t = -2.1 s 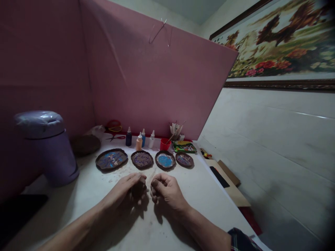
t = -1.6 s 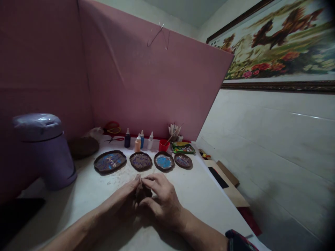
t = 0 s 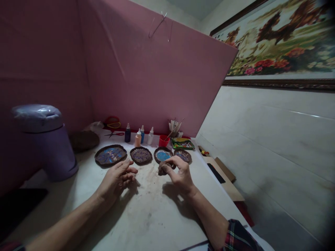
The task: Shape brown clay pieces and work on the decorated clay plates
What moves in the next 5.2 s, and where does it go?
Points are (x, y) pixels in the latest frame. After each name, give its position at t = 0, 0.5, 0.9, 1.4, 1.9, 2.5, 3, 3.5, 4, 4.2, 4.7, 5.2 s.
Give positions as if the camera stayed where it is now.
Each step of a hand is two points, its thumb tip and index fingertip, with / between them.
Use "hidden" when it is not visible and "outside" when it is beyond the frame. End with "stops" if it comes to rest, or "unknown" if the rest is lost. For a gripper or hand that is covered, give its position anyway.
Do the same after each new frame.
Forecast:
brown clay lump: (164, 169) (158, 179) (157, 173) (158, 175) (164, 177) (164, 172) (139, 188) (137, 184) (133, 189) (131, 191) hidden hidden
left hand: (132, 162)/(134, 163) (131, 164)/(133, 163) (132, 163)/(133, 163) (133, 163)/(133, 164) (134, 164)/(133, 164) (137, 165)/(137, 165) (139, 166)/(147, 180) (141, 168)/(144, 177) (142, 168)/(139, 184) (145, 172)/(136, 190) (144, 171)/(133, 192) (132, 163)/(156, 173)
right hand: (162, 167)/(162, 167) (157, 173)/(157, 175) (157, 170)/(156, 172) (158, 171)/(157, 172) (161, 176)/(162, 176) (161, 170)/(161, 170) (144, 195)/(141, 174) (144, 192)/(137, 188) (145, 194)/(147, 186) (144, 188)/(150, 190) (145, 193)/(143, 192) (137, 208)/(139, 175)

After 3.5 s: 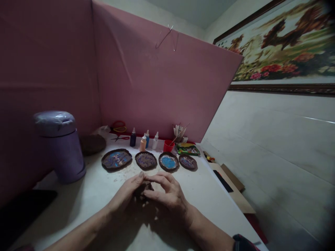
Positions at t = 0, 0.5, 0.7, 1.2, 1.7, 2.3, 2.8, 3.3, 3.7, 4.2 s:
brown clay lump: (143, 190) (139, 195) (137, 197) hidden hidden (165, 193) (161, 189) (135, 196) (135, 200) (159, 195)
left hand: (148, 174)/(150, 183) (149, 174)/(145, 190) (152, 177)/(142, 196) (150, 176)/(139, 198) (139, 168)/(162, 179) (144, 169)/(152, 176) (146, 173)/(157, 185) (145, 170)/(140, 191) (145, 173)/(140, 201) (139, 168)/(165, 177)
right hand: (150, 198)/(143, 194) (151, 201)/(154, 193) (150, 195)/(156, 196) (152, 199)/(149, 198) (143, 215)/(146, 180) (161, 178)/(164, 198) (155, 210)/(153, 185) (152, 218)/(145, 193) (154, 216)/(147, 195) (147, 204)/(149, 177)

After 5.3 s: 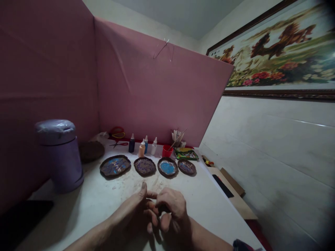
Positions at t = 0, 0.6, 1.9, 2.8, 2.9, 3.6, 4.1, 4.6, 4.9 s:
brown clay lump: (162, 208) (139, 207) (150, 194) (150, 192) (150, 192) (151, 193) stops
left hand: (148, 183)/(160, 197) (147, 178)/(150, 197) (153, 189)/(156, 180) (151, 196)/(153, 190) unknown
right hand: (163, 226)/(155, 211) (134, 244)/(131, 217) (148, 206)/(147, 183) (153, 198)/(148, 185) (153, 199)/(148, 185) (152, 197)/(152, 185) (150, 198)/(152, 199) (152, 197)/(151, 201) (151, 200)/(151, 196)

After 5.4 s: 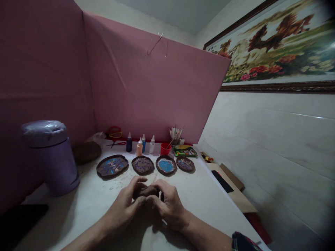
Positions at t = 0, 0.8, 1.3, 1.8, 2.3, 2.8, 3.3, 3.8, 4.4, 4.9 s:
left hand: (147, 194)/(149, 184) (148, 192)/(150, 191) (147, 193)/(151, 182) (147, 194)/(147, 196) (145, 196)/(143, 199) (145, 199)/(150, 195) (149, 193)/(150, 194) (147, 192)/(149, 192) (149, 194)/(151, 189) (147, 195)/(151, 185)
right hand: (149, 197)/(147, 193) (147, 201)/(150, 184) (149, 197)/(149, 194) (147, 201)/(148, 197) (149, 201)/(147, 201) (152, 192)/(151, 184) (146, 201)/(148, 186) (146, 204)/(147, 185) (153, 198)/(145, 184) (155, 198)/(151, 183)

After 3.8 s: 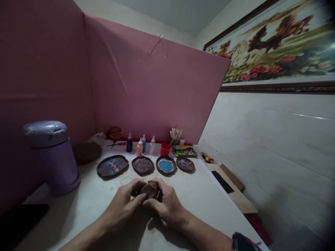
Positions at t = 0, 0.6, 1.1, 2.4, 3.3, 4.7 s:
brown clay lump: (150, 190) (152, 190) (152, 190) (149, 193) (148, 194) (144, 195)
left hand: (147, 192)/(149, 192) (149, 194)/(151, 189) (147, 195)/(151, 185) (152, 200)/(157, 191) (147, 203)/(156, 184) (150, 199)/(148, 192)
right hand: (146, 204)/(147, 186) (153, 199)/(146, 184) (155, 198)/(151, 184) (153, 196)/(149, 187) (145, 212)/(144, 192) (152, 200)/(146, 194)

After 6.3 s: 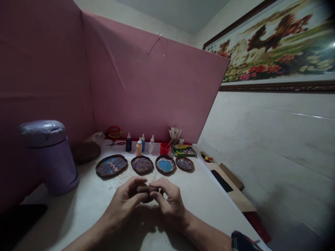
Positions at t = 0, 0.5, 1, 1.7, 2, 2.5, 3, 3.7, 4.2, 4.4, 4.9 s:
brown clay lump: (148, 191) (147, 191) (146, 196) (148, 187) (148, 193) (149, 198) (150, 189) (149, 199) (152, 191) (150, 191) (145, 192)
left hand: (149, 193)/(150, 185) (147, 195)/(147, 186) (146, 200)/(146, 200) (150, 193)/(150, 189) (151, 198)/(149, 191) (152, 200)/(152, 196) (147, 195)/(149, 195) (145, 202)/(141, 209) (151, 201)/(154, 194) (151, 195)/(157, 189) (150, 193)/(151, 197)
right hand: (153, 193)/(149, 189) (150, 195)/(150, 185) (150, 198)/(147, 198) (152, 190)/(150, 187) (148, 198)/(148, 190) (150, 195)/(150, 197) (155, 187)/(153, 186) (148, 201)/(148, 204) (152, 192)/(150, 191) (151, 194)/(149, 181) (153, 198)/(147, 187)

